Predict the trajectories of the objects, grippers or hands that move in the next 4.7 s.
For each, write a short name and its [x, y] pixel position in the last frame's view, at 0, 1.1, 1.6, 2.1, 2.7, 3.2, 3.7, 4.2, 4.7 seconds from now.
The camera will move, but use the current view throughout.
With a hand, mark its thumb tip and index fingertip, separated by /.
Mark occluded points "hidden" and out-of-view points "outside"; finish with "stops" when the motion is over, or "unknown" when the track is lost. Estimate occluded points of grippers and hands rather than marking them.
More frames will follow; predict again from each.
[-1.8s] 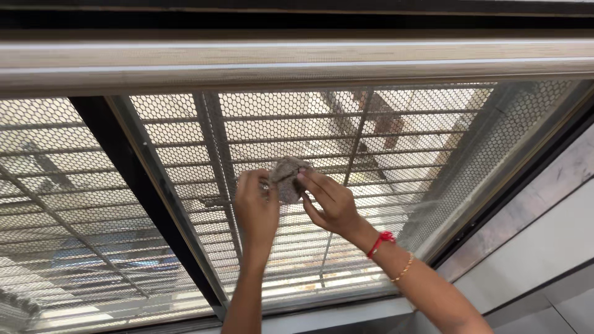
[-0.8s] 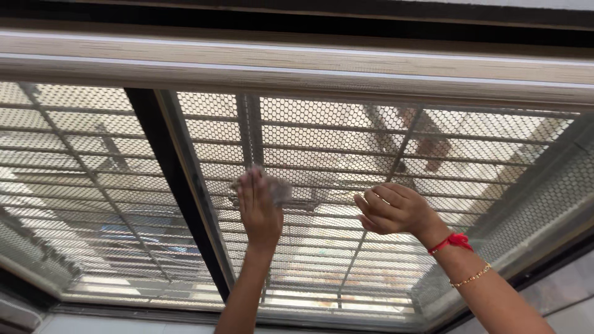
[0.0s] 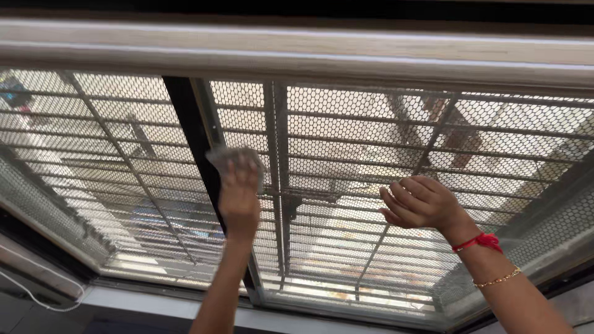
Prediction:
small gray cleaning cloth: [237, 165] [240, 152] [274, 169] [285, 179] [291, 168] [321, 175] [332, 174] [251, 172] [325, 175]
left hand: [238, 182]/[256, 162] [246, 169]/[259, 148] [282, 182]/[294, 168] [313, 196]/[297, 172] [301, 180]/[305, 169] [323, 182]/[326, 171] [317, 185]/[318, 169] [265, 174]/[260, 163] [340, 187]/[344, 179]
right hand: [379, 205]/[381, 189] [379, 207]/[384, 191] [381, 206]/[387, 190] [380, 209]/[386, 191] [378, 210]/[385, 191] [372, 211]/[376, 194] [374, 207]/[383, 194] [380, 206]/[388, 203] [418, 192]/[415, 196]

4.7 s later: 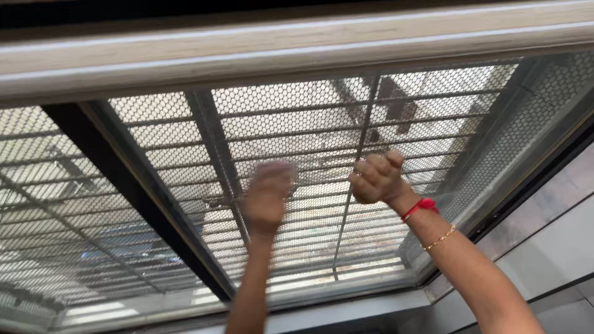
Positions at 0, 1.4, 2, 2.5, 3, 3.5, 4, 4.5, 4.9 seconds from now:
small gray cleaning cloth: [273, 174] [268, 165] [184, 173] [394, 163] [354, 246] [372, 234] [370, 171] [394, 162] [403, 153]
left hand: [290, 184]/[292, 175] [269, 164]/[267, 159] [206, 177]/[199, 166] [395, 173]/[403, 163] [341, 239]/[341, 224] [323, 246]/[318, 234] [309, 246]/[303, 234] [311, 250]/[306, 239] [309, 231]/[301, 215]
right hand: [359, 174]/[357, 178] [355, 192]/[355, 186] [366, 192]/[366, 179] [411, 186]/[415, 177] [361, 237]/[366, 226] [366, 238]/[375, 220] [358, 182]/[368, 161] [383, 169]/[377, 152] [386, 161]/[389, 146]

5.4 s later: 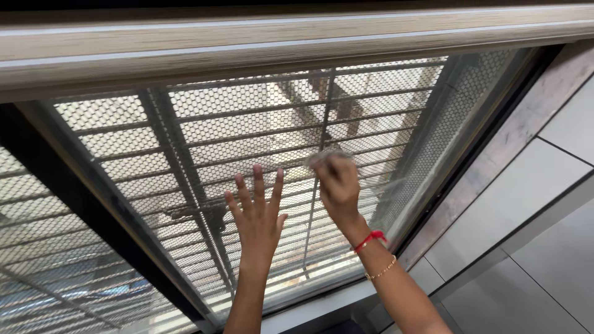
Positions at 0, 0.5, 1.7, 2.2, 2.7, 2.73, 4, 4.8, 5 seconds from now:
small gray cleaning cloth: [327, 162] [368, 159] [438, 129] [468, 117] [477, 122] [472, 128] [465, 144] [438, 150] [460, 135]
left hand: [286, 213]/[279, 172] [291, 216]/[281, 177] [325, 198]/[338, 161] [325, 204]/[336, 163] [327, 205]/[333, 163] [328, 205]/[334, 163] [325, 206]/[331, 163] [320, 208]/[330, 167] [319, 209]/[329, 168]
right hand: [329, 167]/[321, 159] [355, 160]/[348, 153] [425, 133]/[432, 121] [453, 122]/[463, 113] [463, 137]/[469, 118] [460, 142]/[465, 123] [462, 149]/[462, 136] [435, 155]/[436, 142] [448, 147]/[459, 132]

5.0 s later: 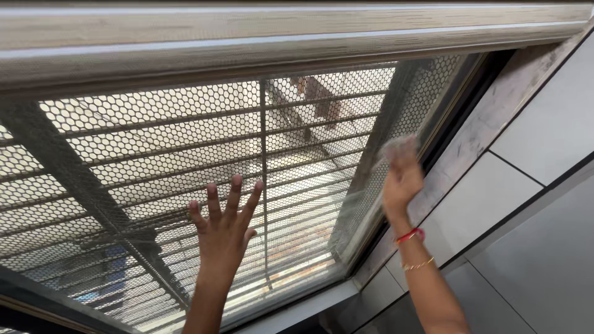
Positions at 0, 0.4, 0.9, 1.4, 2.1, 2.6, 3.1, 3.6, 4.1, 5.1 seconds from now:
small gray cleaning cloth: [399, 150] [393, 153] [400, 147] [393, 149] [343, 161] [366, 154] [401, 135] [400, 143] [403, 150] [370, 165]
left hand: [256, 229]/[258, 188] [253, 228]/[255, 189] [251, 226]/[253, 190] [241, 219]/[253, 188] [204, 219]/[241, 193] [224, 221]/[244, 196] [251, 229]/[253, 192] [269, 230]/[249, 190] [267, 228]/[248, 190] [267, 225]/[250, 190]
right hand: [388, 162]/[397, 147] [384, 157]/[399, 146] [385, 154]/[398, 142] [375, 155]/[385, 142] [330, 164]/[344, 159] [358, 163]/[360, 146] [394, 157]/[388, 139] [393, 156]/[390, 144] [394, 165]/[395, 148] [362, 165]/[371, 154]

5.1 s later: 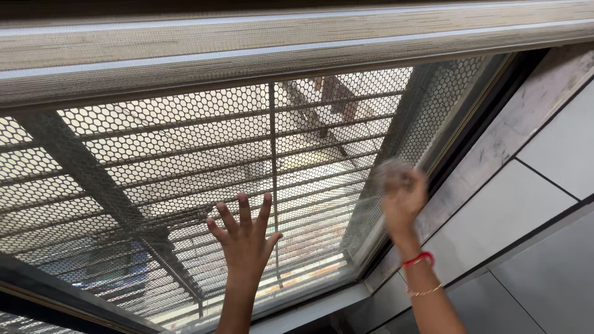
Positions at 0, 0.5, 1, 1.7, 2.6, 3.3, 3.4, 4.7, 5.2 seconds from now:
small gray cleaning cloth: [394, 176] [390, 179] [375, 187] [416, 168] [330, 188] [443, 146] [438, 151] [226, 226] [120, 257]
left hand: [283, 232]/[267, 198] [282, 236]/[268, 199] [282, 237]/[269, 200] [280, 238]/[265, 201] [284, 234]/[271, 198] [287, 234]/[268, 198] [287, 233]/[268, 198] [213, 299]/[179, 269] outside/[84, 325]
right hand: [385, 176]/[395, 165] [380, 183]/[392, 172] [363, 186]/[373, 180] [401, 172]/[414, 161] [333, 193]/[329, 191] [428, 157]/[430, 145] [426, 163]/[427, 149] [239, 236]/[236, 221] [149, 268]/[137, 259]

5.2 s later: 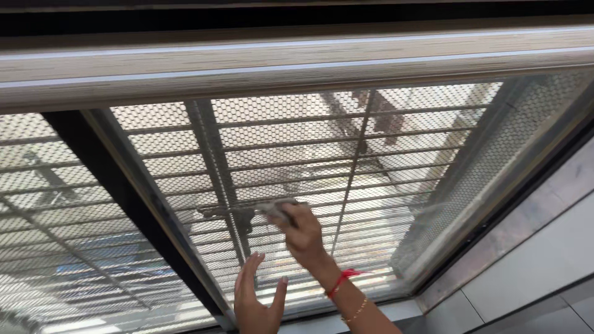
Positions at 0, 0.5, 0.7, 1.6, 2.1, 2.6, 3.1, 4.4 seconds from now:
small gray cleaning cloth: [278, 212] [284, 204] [230, 220] [244, 209] [218, 194] [205, 202] [218, 212] [254, 202]
left hand: [281, 280]/[259, 258] [225, 295]/[203, 281] [246, 266]/[228, 249] [249, 203]/[235, 199] [243, 200]/[234, 188] [226, 206]/[218, 191] [232, 210]/[222, 197] [258, 208]/[261, 190]
right hand: [297, 224]/[292, 215] [289, 217]/[289, 199] [236, 236]/[232, 214] [314, 238]/[315, 213] [315, 239]/[313, 219] [316, 238]/[313, 220] [315, 239]/[312, 221] [351, 231]/[358, 209]

